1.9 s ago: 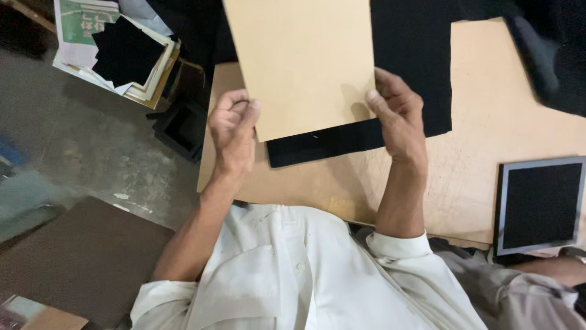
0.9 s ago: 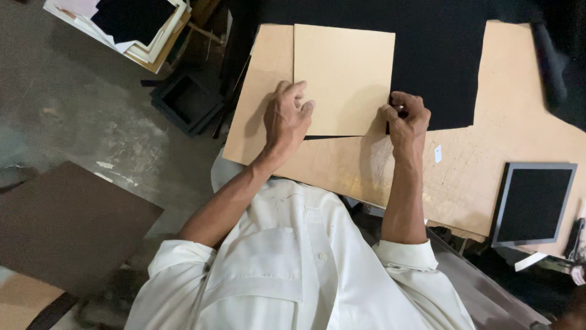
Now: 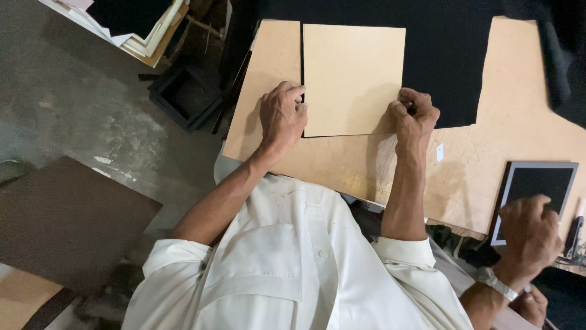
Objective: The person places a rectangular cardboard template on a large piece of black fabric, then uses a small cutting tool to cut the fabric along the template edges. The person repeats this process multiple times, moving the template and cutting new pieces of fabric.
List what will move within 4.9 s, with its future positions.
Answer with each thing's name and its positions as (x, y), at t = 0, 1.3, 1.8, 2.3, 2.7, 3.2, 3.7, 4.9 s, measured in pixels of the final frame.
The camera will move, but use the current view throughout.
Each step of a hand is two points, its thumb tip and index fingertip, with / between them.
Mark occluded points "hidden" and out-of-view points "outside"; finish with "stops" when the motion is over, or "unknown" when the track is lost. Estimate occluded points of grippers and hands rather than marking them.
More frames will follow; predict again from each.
left hand: (303, 105)/(305, 90) (301, 104)/(303, 93) (302, 106)/(304, 93) (303, 104)/(303, 91) (304, 100)/(304, 87) (307, 102)/(306, 89) (304, 101)/(301, 85) (360, 95)/(368, 66)
right hand: (393, 105)/(397, 92) (393, 104)/(396, 92) (398, 106)/(397, 93) (396, 105)/(398, 90) (395, 102)/(400, 89) (398, 105)/(401, 89) (424, 120)/(434, 110) (439, 155)/(452, 151)

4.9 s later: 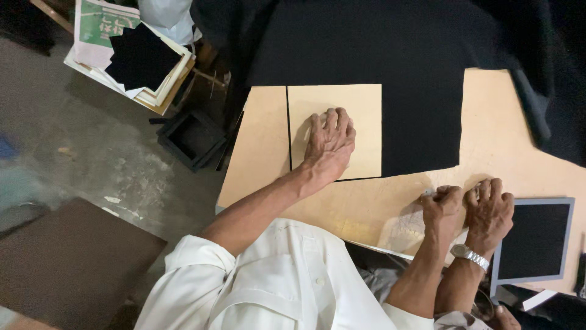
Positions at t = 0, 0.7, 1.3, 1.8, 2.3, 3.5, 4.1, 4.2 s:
small cutting blade: (428, 192) (382, 94) (286, 79) (283, 79) (286, 81) (390, 56) (384, 83) (383, 83)
left hand: (341, 146)/(346, 120) (345, 149)/(351, 107) (346, 142)/(351, 105) (345, 146)/(350, 102) (345, 137)/(347, 101) (341, 143)/(356, 109) (342, 171)/(364, 103) (341, 172)/(361, 105)
right hand: (425, 195)/(438, 191) (384, 103)/(384, 97) (299, 82)/(290, 75) (295, 82)/(288, 78) (309, 82)/(301, 81) (399, 63)/(400, 64) (383, 93)/(384, 90) (383, 92)/(383, 89)

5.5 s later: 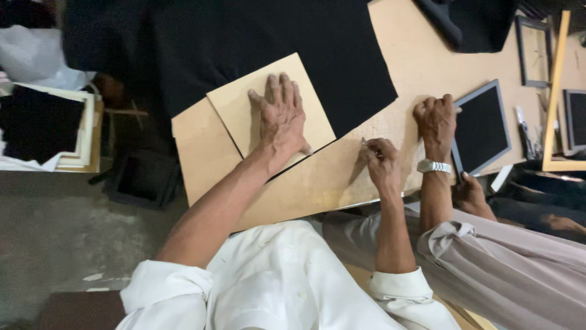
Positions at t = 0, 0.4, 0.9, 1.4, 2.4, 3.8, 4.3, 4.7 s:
small cutting blade: (364, 143) (368, 145) (368, 145) (368, 145) (365, 143) (202, 100) (198, 68) (223, 64)
left hand: (306, 156)/(292, 84) (208, 72)/(176, 56) (195, 95)/(173, 80) (170, 85)/(169, 87) (253, 160)/(248, 146) (197, 102)/(195, 96) (201, 77)/(203, 74) (224, 64)/(222, 63)
right hand: (366, 151)/(367, 142) (305, 151)/(314, 126) (276, 155)/(286, 127) (276, 155)/(287, 127) (367, 146)/(371, 143) (272, 81)/(278, 70) (260, 73)/(267, 69) (257, 77)/(266, 70)

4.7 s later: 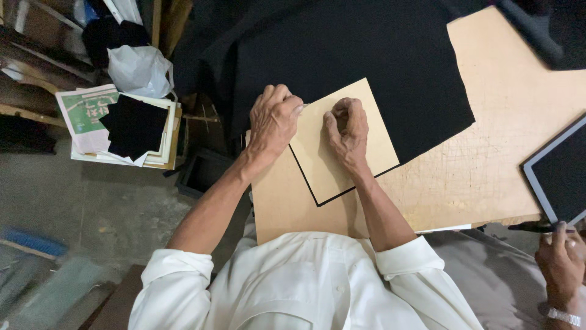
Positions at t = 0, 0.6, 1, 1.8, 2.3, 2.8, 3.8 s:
tan cardboard template: (342, 140) (342, 140) (342, 140) (342, 140) (342, 140) (340, 152) (423, 172)
small cutting blade: (301, 107) (312, 101) hidden hidden (263, 141) (308, 179) (286, 182)
left hand: (301, 105)/(299, 104) (300, 105)/(304, 106) (299, 109)/(302, 109) (277, 122)/(277, 124) (261, 147)/(258, 146) (309, 178)/(307, 181) (285, 178)/(284, 176)
right hand: (329, 115)/(338, 108) (330, 116)/(339, 111) (329, 116)/(337, 109) (333, 117)/(341, 111) (346, 118)/(356, 108) (376, 148)/(393, 131) (340, 194)/(336, 180)

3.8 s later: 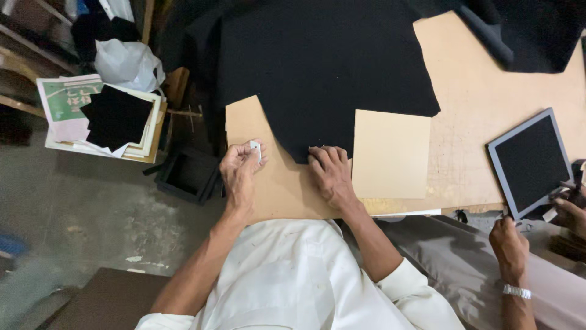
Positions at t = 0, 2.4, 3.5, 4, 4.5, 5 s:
tan cardboard template: (392, 154) (392, 154) (388, 157) (402, 169) (530, 163) (521, 152)
large black fabric: (339, 50) (339, 50) (316, 15) (307, 20) (317, 18) (321, 33)
small cutting blade: (255, 150) (273, 137) (202, 40) outside (220, 52) (278, 99)
left hand: (256, 150)/(255, 149) (276, 140)/(272, 139) (207, 38)/(204, 31) outside outside (319, 158)/(324, 156)
right hand: (310, 168)/(306, 152) outside (383, 180)/(429, 174) (432, 203)/(439, 198) (536, 217)/(544, 220) (527, 200)/(533, 200)

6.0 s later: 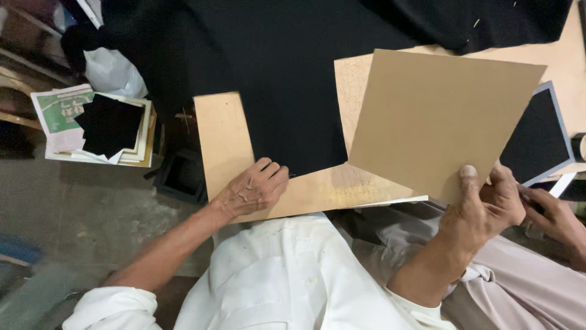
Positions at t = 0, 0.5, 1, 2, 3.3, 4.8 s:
tan cardboard template: (440, 124) (317, 116) (302, 119) (297, 114) (290, 123) (289, 123)
large black fabric: (275, 41) (251, 61) stops
small cutting blade: (293, 175) (243, 148) (238, 139) (210, 136) (220, 135) (221, 133)
left hand: (281, 185)/(277, 178) (253, 162)/(244, 146) (263, 158)/(247, 141) (242, 158)/(219, 133) (247, 156)/(231, 136) (244, 155)/(231, 135)
right hand: (465, 163)/(475, 157) (355, 133)/(365, 116) (334, 160)/(342, 137) (333, 155)/(342, 132) (351, 153)/(343, 135) (351, 153)/(340, 136)

